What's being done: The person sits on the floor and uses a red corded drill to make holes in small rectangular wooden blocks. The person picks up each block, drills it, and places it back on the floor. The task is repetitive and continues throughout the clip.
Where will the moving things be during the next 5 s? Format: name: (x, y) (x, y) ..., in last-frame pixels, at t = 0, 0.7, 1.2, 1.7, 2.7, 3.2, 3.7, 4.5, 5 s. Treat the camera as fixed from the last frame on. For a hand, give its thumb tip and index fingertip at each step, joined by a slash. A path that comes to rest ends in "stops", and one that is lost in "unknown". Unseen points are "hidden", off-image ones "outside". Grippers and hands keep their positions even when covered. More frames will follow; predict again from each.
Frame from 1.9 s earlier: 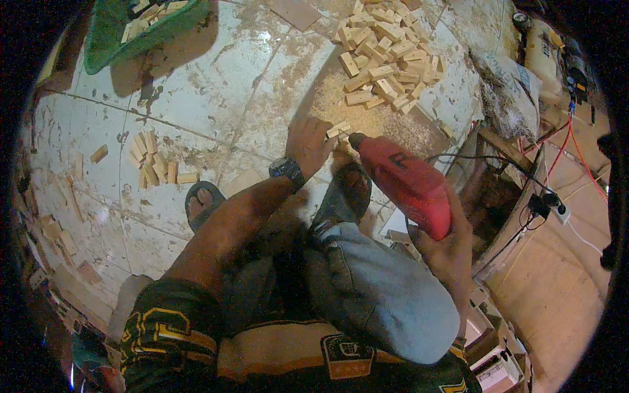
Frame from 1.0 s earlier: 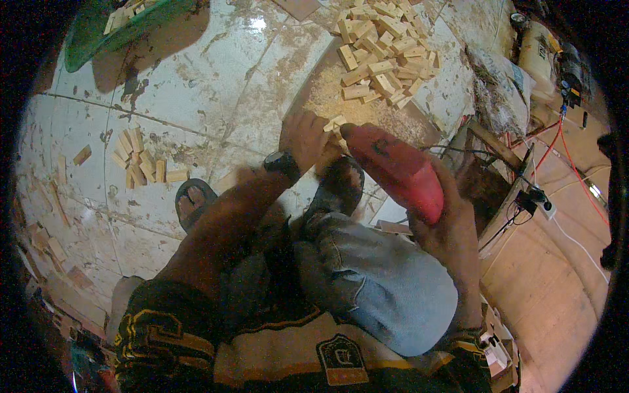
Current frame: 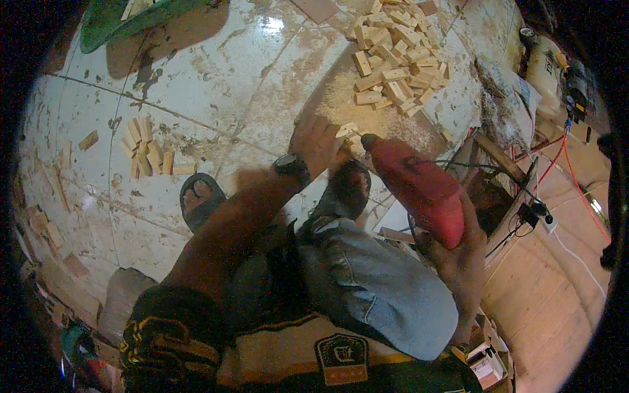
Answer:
red corded drill: (417, 187) (414, 180) (413, 170) (409, 167) (461, 194) (420, 197) (414, 190) (407, 173) (436, 188)
small wooden block: (346, 130) (345, 125) (346, 125) (346, 124) (387, 98) (398, 85) stops
left hand: (338, 143)/(334, 130) (339, 132)/(335, 124) (337, 135)/(334, 127) (339, 138)/(335, 128) (373, 115)/(366, 102) (340, 135)/(336, 124) (340, 142)/(336, 130) stops
right hand: (428, 233)/(450, 181) (426, 229)/(448, 180) (428, 214)/(448, 164) (426, 210)/(443, 163) (455, 236)/(481, 205) (426, 239)/(449, 198) (425, 231)/(446, 185) (420, 216)/(439, 166) (442, 237)/(466, 190)

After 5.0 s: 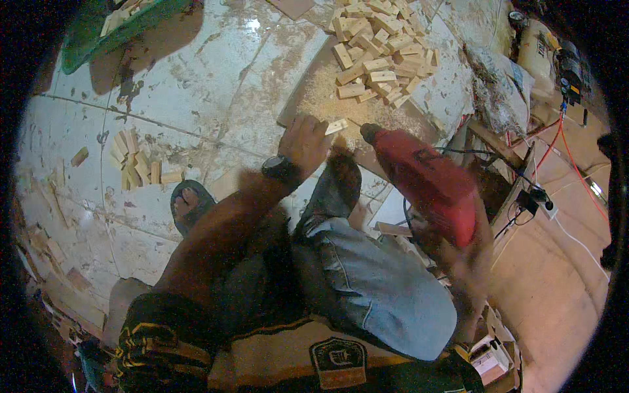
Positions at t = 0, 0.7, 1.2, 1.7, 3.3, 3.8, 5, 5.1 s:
red corded drill: (426, 181) (409, 184) (413, 174) (403, 167) (416, 185) (415, 183) (401, 177) (401, 174)
small wooden block: (171, 178) (171, 178) (171, 178) (171, 178) (177, 172) (312, 132) (330, 123) (331, 122)
left hand: (329, 138)/(323, 129) (329, 133)/(325, 124) (329, 134)/(326, 127) (328, 132)/(324, 125) (182, 166)/(184, 154) (309, 137)/(302, 127) (323, 132)/(323, 118) (322, 132)/(322, 119)
right hand: (435, 232)/(458, 181) (420, 229)/(440, 181) (421, 219)/(445, 167) (416, 209)/(438, 154) (418, 233)/(442, 195) (421, 233)/(449, 188) (414, 227)/(432, 174) (417, 222)/(434, 169)

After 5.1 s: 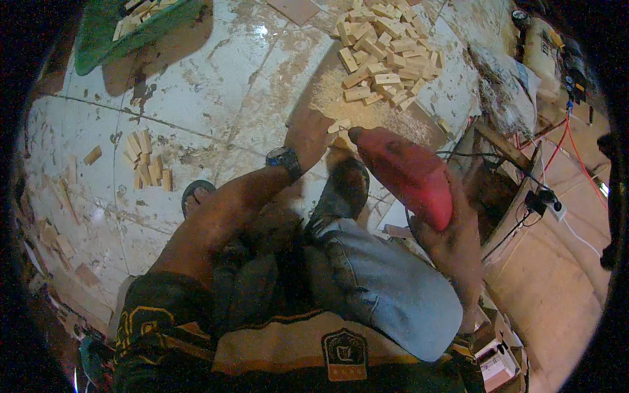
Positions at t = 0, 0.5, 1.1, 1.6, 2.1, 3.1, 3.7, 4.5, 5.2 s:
red corded drill: (406, 174) (397, 167) (405, 174) (411, 182) (411, 179) (396, 166) (430, 194) (421, 172) (424, 186)
small wooden block: (338, 125) (339, 125) (339, 125) (337, 131) (340, 127) (337, 127) (393, 83) hidden hidden
small wooden block: hidden hidden hidden hidden hidden hidden hidden (167, 167) (337, 128)
left hand: (330, 135)/(331, 123) (332, 137)/(332, 126) (328, 136)/(331, 123) (334, 134)/(329, 127) (332, 133)/(329, 126) (333, 133)/(326, 129) (385, 96)/(376, 82) (174, 171)/(155, 154) (335, 135)/(328, 120)
right hand: (422, 221)/(438, 168) (415, 211)/(429, 158) (423, 222)/(436, 164) (425, 231)/(445, 177) (423, 228)/(444, 173) (415, 214)/(427, 163) (430, 238)/(453, 197) (426, 225)/(450, 191) (426, 234)/(449, 191)

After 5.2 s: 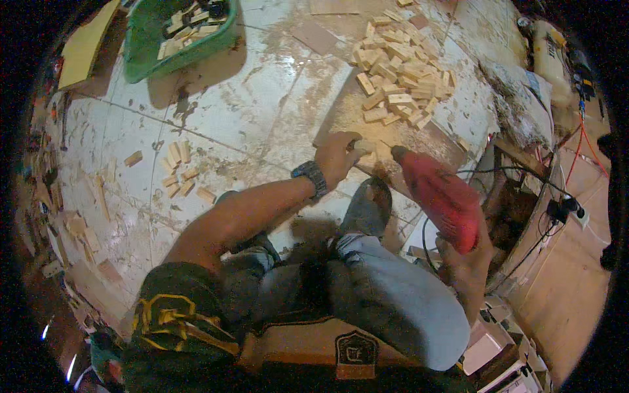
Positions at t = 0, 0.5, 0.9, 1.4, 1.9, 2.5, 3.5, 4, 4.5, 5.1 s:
red corded drill: (439, 196) (424, 197) (423, 193) (417, 181) (417, 182) (408, 182) (442, 207) (427, 200) (430, 194) (427, 185)
left hand: (358, 155)/(352, 141) (361, 159)/(355, 148) (360, 160)/(356, 150) (360, 162)/(357, 152) (358, 160)/(357, 151) (358, 162)/(356, 151) (358, 157)/(351, 153) (357, 156)/(354, 147) (358, 158)/(355, 150) (359, 159)/(357, 153)
right hand: (443, 243)/(464, 199) (435, 243)/(455, 190) (435, 239)/(454, 186) (436, 223)/(447, 173) (433, 222)/(446, 172) (424, 229)/(434, 170) (445, 242)/(470, 204) (432, 245)/(457, 196) (438, 236)/(458, 188) (440, 228)/(456, 180)

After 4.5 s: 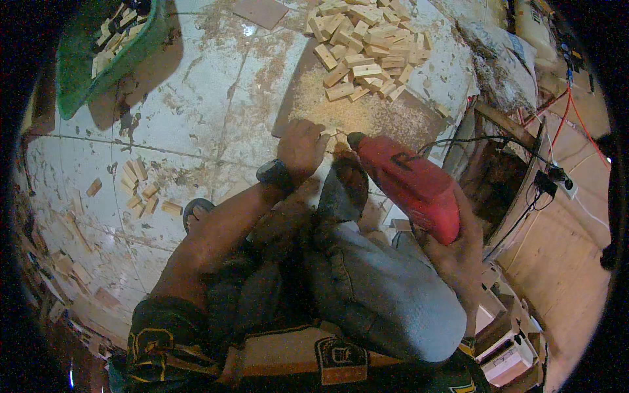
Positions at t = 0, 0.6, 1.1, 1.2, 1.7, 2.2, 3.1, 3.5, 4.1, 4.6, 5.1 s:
red corded drill: (411, 184) (408, 174) (404, 172) (400, 169) (390, 168) (382, 161) (430, 190) (419, 181) (414, 179) (412, 187) (403, 182)
small wooden block: (329, 132) (332, 132) (332, 132) (332, 131) (329, 127) (327, 124) (386, 72) hidden hidden hidden hidden
small wooden block: (172, 208) (172, 208) (172, 208) (172, 208) (172, 208) (172, 208) hidden hidden (254, 146) (336, 128) (337, 128)
left hand: (326, 138)/(322, 130) (327, 139)/(324, 132) (326, 138)/(324, 132) (326, 137)/(324, 132) (324, 135)/(318, 129) (324, 135)/(321, 124) (377, 80)/(368, 59) (181, 206)/(186, 182) (258, 158)/(253, 141) (330, 137)/(326, 122) (330, 137)/(328, 123)
right hand: (422, 230)/(443, 176) (424, 223)/(441, 167) (424, 220)/(435, 162) (422, 217)/(431, 159) (410, 213)/(419, 153) (410, 196)/(405, 136) (432, 231)/(456, 187) (421, 229)/(448, 181) (417, 232)/(446, 179) (424, 234)/(445, 178) (418, 232)/(438, 179)

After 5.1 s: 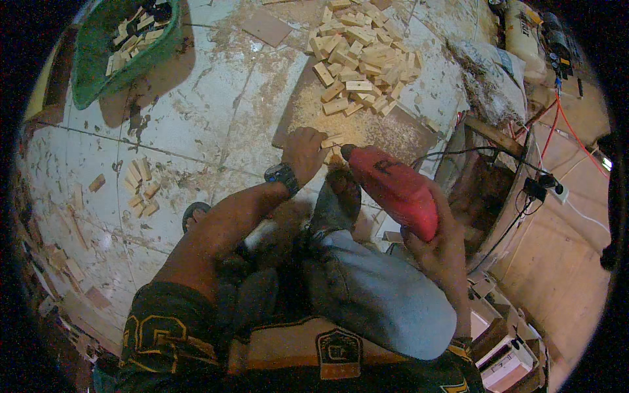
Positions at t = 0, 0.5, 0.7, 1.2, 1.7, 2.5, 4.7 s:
red corded drill: (393, 188) (386, 179) (381, 174) (405, 187) (394, 185) (386, 174) (404, 186)
left hand: (326, 150)/(324, 137) (325, 153)/(325, 141) (324, 151)/(326, 140) (325, 154)/(320, 144) (320, 150)/(316, 144) (320, 151)/(316, 146) (169, 194)/(165, 182)
right hand: (408, 235)/(426, 184) (408, 224)/(416, 167) (401, 217)/(412, 165) (418, 233)/(436, 183) (410, 233)/(427, 177) (407, 215)/(418, 161) (410, 232)/(432, 184)

